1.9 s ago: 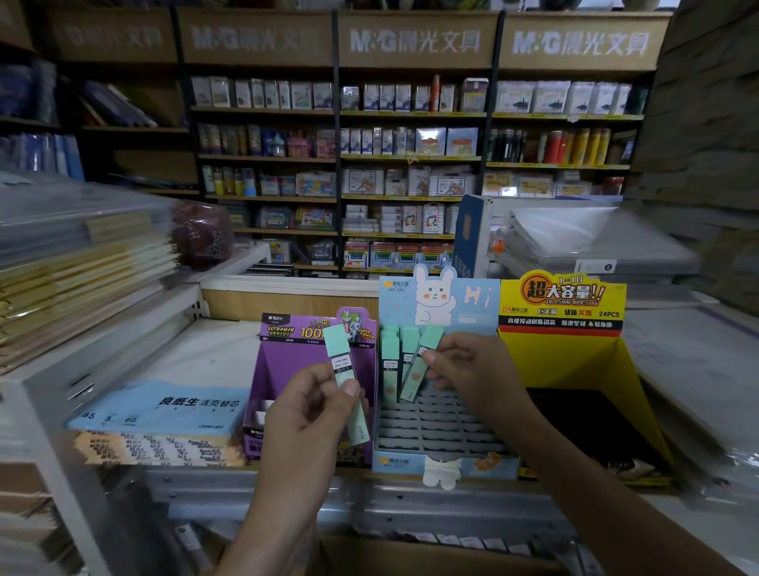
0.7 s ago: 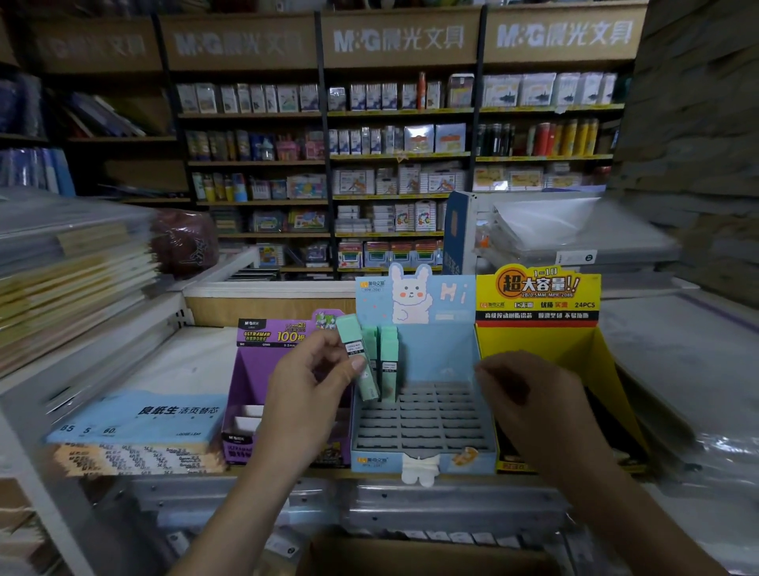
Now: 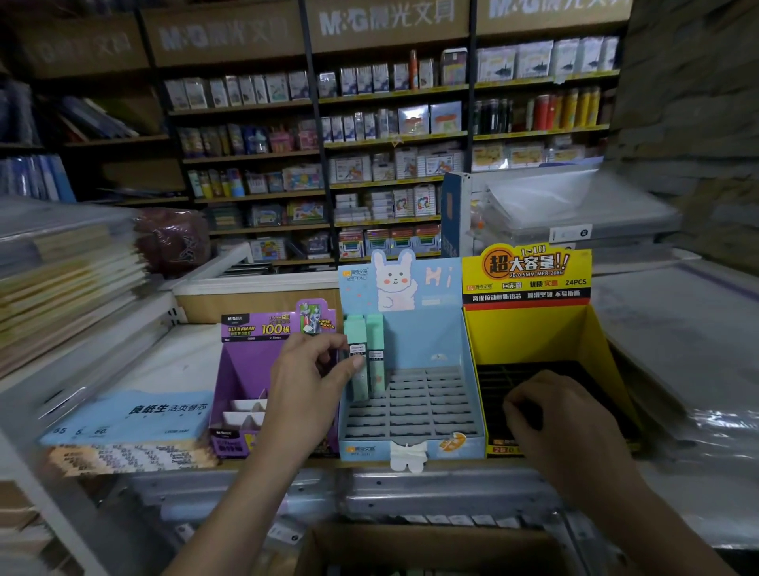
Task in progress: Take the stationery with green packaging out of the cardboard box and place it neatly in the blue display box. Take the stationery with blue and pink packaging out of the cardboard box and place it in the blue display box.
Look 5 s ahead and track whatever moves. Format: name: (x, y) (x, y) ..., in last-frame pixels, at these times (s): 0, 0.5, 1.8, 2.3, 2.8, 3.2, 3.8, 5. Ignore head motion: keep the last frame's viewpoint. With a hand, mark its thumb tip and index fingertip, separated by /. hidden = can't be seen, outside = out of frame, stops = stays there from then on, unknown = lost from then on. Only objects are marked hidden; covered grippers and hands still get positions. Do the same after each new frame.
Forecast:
left hand: (356, 357)/(350, 345) (357, 362)/(348, 341) (359, 381)/(346, 325) (381, 526)/(385, 521) outside outside outside outside
right hand: (509, 410)/(508, 410) (510, 410)/(509, 411) (513, 405)/(507, 401) (451, 530)/(451, 549) outside outside outside outside

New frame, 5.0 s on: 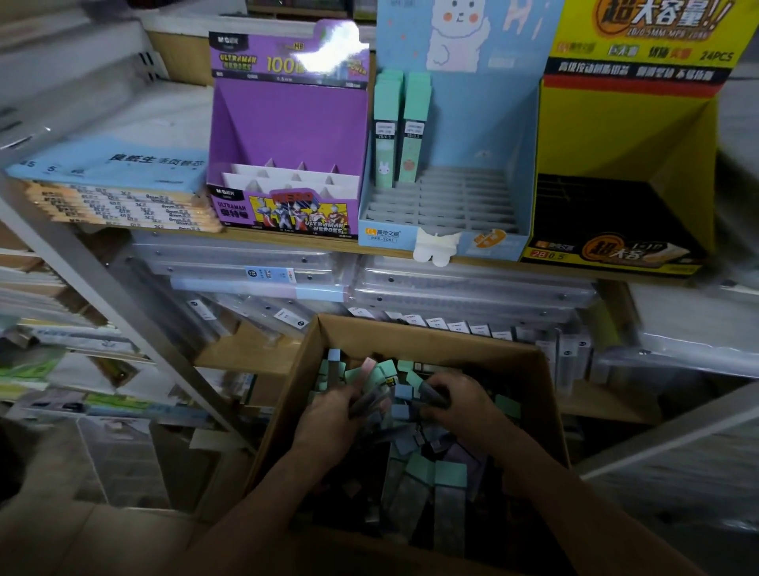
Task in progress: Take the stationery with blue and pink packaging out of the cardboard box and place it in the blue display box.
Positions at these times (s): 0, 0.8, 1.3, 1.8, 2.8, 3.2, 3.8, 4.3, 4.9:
green pencil lead case: (427, 391) (444, 385) (440, 364) (387, 331) (434, 334) (439, 324) hidden (427, 27) (401, 38)
blue pencil lead case: hidden (408, 417) (418, 386) (388, 353) (413, 356) (405, 343) (365, 236) (346, 167) (338, 169)
blue pencil lead case: (366, 401) (379, 394) (378, 374) (367, 347) (394, 325) (388, 309) (352, 197) (328, 142) (324, 138)
pink pencil lead case: hidden hidden hidden hidden hidden hidden (334, 195) (310, 136) (306, 133)
left hand: (375, 408)/(374, 365) (387, 402)/(376, 352) (385, 385)/(388, 367) (385, 358)/(383, 355) (410, 331)/(411, 328) (406, 317)/(426, 318) (361, 202)/(381, 212) (338, 131)/(351, 162) (329, 150)/(349, 164)
right hand: (420, 415)/(423, 399) (432, 416)/(436, 397) (428, 399)/(432, 387) (384, 368)/(385, 359) (411, 351)/(407, 337) (421, 333)/(405, 325) (477, 173)/(468, 185) (431, 110)/(454, 96) (411, 123)/(427, 116)

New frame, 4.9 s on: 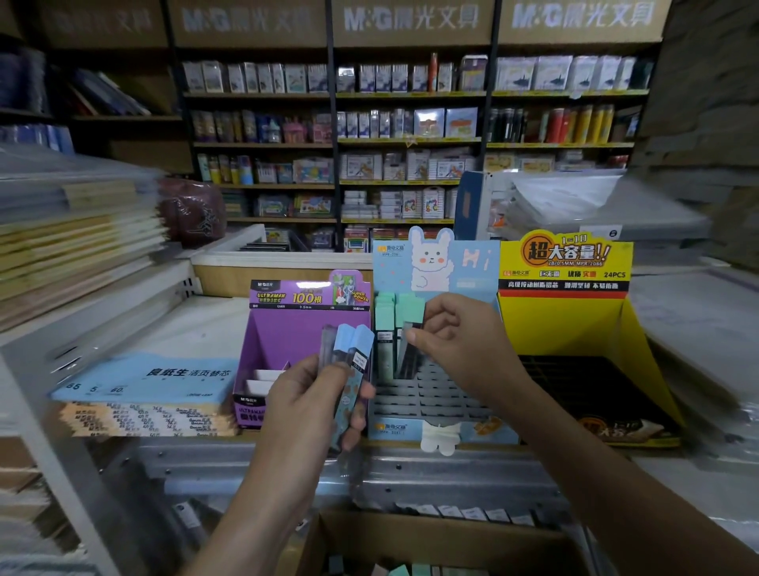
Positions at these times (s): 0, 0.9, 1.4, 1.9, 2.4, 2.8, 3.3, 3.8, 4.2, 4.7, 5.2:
green pencil lead case: (410, 337) (431, 330) (417, 336) (407, 343) (416, 338) stops
blue pencil lead case: (352, 380) (353, 377) (355, 379) (357, 379) (365, 378) (392, 389) (460, 331) (438, 321) (429, 325) (426, 325) (432, 319)
blue pencil lead case: (340, 356) (340, 356) (343, 356) (344, 355) (351, 352) (378, 363) (368, 378) (365, 377) (363, 380) (367, 383) (411, 372)
pink pencil lead case: (326, 354) (326, 355) (328, 357) (329, 357) (335, 358) (360, 372) (349, 365) (338, 365) (338, 366) (340, 368) (377, 372)
left hand: (344, 363)/(362, 378) (346, 361)/(356, 378) (347, 360)/(357, 377) (350, 361)/(362, 375) (359, 356)/(371, 367) (380, 358)/(406, 372) (371, 354)/(385, 360) (365, 357)/(375, 365) (365, 359)/(373, 368) (371, 359)/(373, 370) (426, 379)/(417, 380)
right hand: (405, 333)/(418, 329) (416, 329)/(434, 308) (420, 326)/(428, 318) (408, 339)/(417, 329) (418, 334)/(426, 339) (400, 361)/(397, 373) (467, 304)/(466, 310) (443, 306)/(450, 306) (436, 311)/(443, 311) (441, 317)/(449, 313) (417, 328)/(427, 353)

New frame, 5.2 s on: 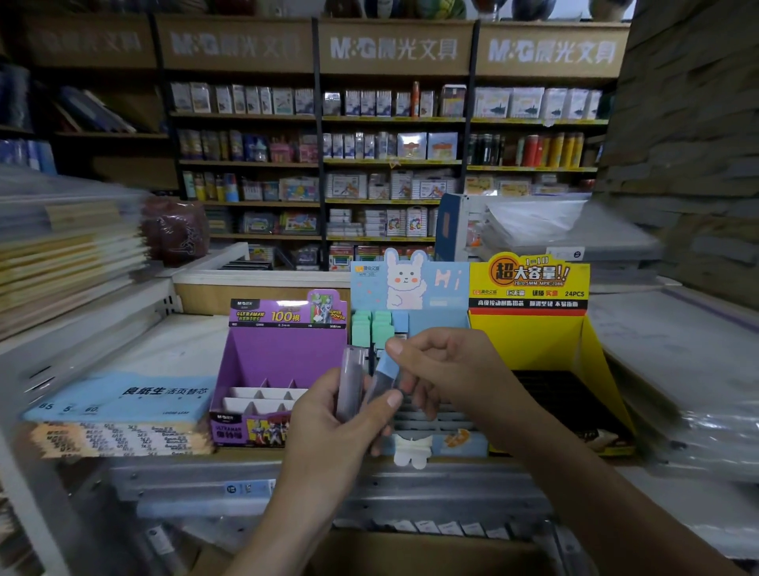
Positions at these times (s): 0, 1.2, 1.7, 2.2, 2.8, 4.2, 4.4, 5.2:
blue pencil lead case: (381, 387) (430, 339) (419, 341) stops
pink pencil lead case: (350, 387) (341, 410) (348, 405) (360, 376) (390, 354) (457, 344) stops
left hand: (396, 393)/(387, 395) (333, 400)/(372, 393) (346, 386)/(359, 385) (346, 387)/(359, 382) (394, 365)/(403, 348) (437, 315)/(458, 311) (441, 317)/(449, 318) (439, 421)/(434, 430)
right hand: (387, 345)/(397, 369) (444, 316)/(443, 310) (430, 317)/(427, 312) (435, 323)/(426, 307) (534, 395)/(544, 425) (540, 401)/(549, 436) (540, 401)/(546, 438) (521, 451)/(515, 462)

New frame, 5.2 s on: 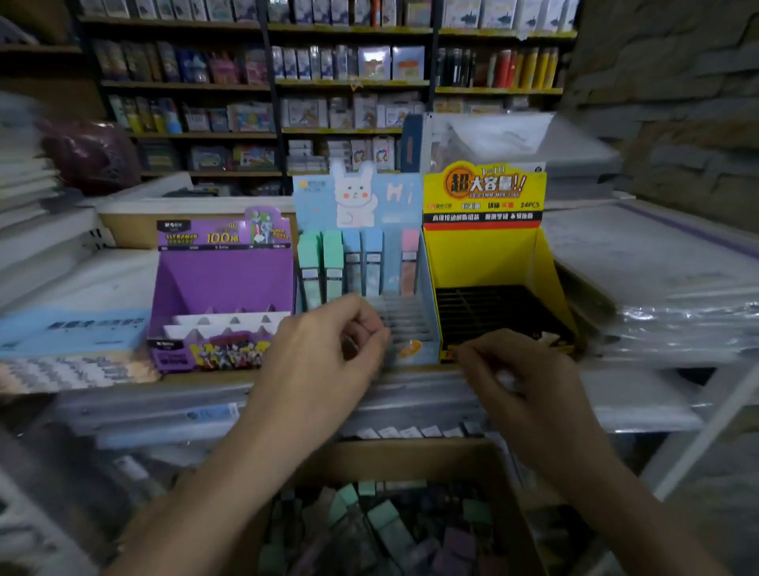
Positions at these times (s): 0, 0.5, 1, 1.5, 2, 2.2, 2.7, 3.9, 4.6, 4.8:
pink pencil lead case: hidden hidden hidden hidden hidden hidden (368, 562) (384, 499) (356, 476) (356, 460)
pink pencil lead case: hidden hidden hidden hidden hidden hidden hidden hidden (332, 432) (336, 410)
pink pencil lead case: hidden hidden hidden hidden hidden hidden hidden (374, 522) (340, 505) (334, 487)
blue pencil lead case: hidden hidden hidden hidden hidden hidden hidden (354, 507) (314, 459) (316, 436)
left hand: (384, 331)/(378, 339) (342, 533)/(341, 534) outside/(302, 534) outside/(325, 574) outside/(317, 557) outside/(334, 550) outside/(361, 547) (359, 539)/(356, 529) (356, 449)/(376, 456) (362, 432)/(382, 461)
right hand: (464, 353)/(459, 364) (410, 529)/(408, 535) (367, 574)/(365, 570) outside/(328, 535) (352, 570)/(347, 550) (357, 565)/(351, 551) (369, 575)/(355, 549) (377, 528)/(379, 543) (378, 468)/(382, 467) (374, 422)/(376, 441)

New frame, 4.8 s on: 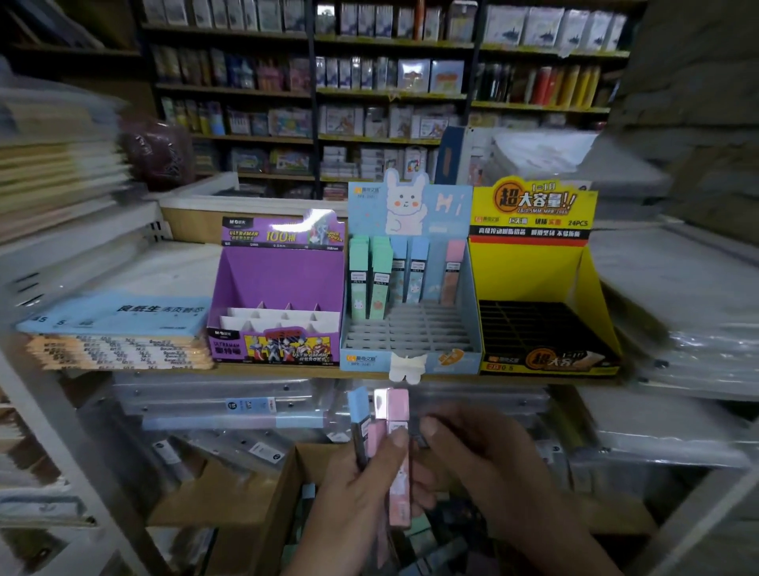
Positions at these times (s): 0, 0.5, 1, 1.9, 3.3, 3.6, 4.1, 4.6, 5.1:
pink pencil lead case: (400, 457) (425, 400) (463, 260) (442, 259) hidden hidden (437, 267) stops
pink pencil lead case: (382, 407) (395, 373) (373, 329) (384, 314) (407, 313) (420, 314) (456, 274) stops
pink pencil lead case: (378, 481) (382, 426) (357, 350) (366, 351) (382, 354) (394, 355) (383, 349) (373, 340) (385, 335)
blue pencil lead case: (362, 430) (367, 380) (343, 309) (345, 292) (362, 295) (371, 292) (353, 293) (346, 284) (354, 289)
left hand: (408, 431)/(424, 462) (410, 381)/(427, 389) (379, 308)/(396, 340) (381, 304)/(398, 330) (407, 302)/(414, 315) (421, 301)/(434, 307) (399, 297)/(407, 308) (383, 305)/(403, 295) (387, 297)/(404, 301)
right hand: (422, 422)/(423, 440) (430, 351)/(434, 360) (478, 227)/(478, 230) (447, 233)/(449, 226) (434, 251)/(417, 241) (436, 270)/(417, 252) (467, 229)/(471, 221) (475, 239)/(479, 231) (462, 249)/(458, 245)

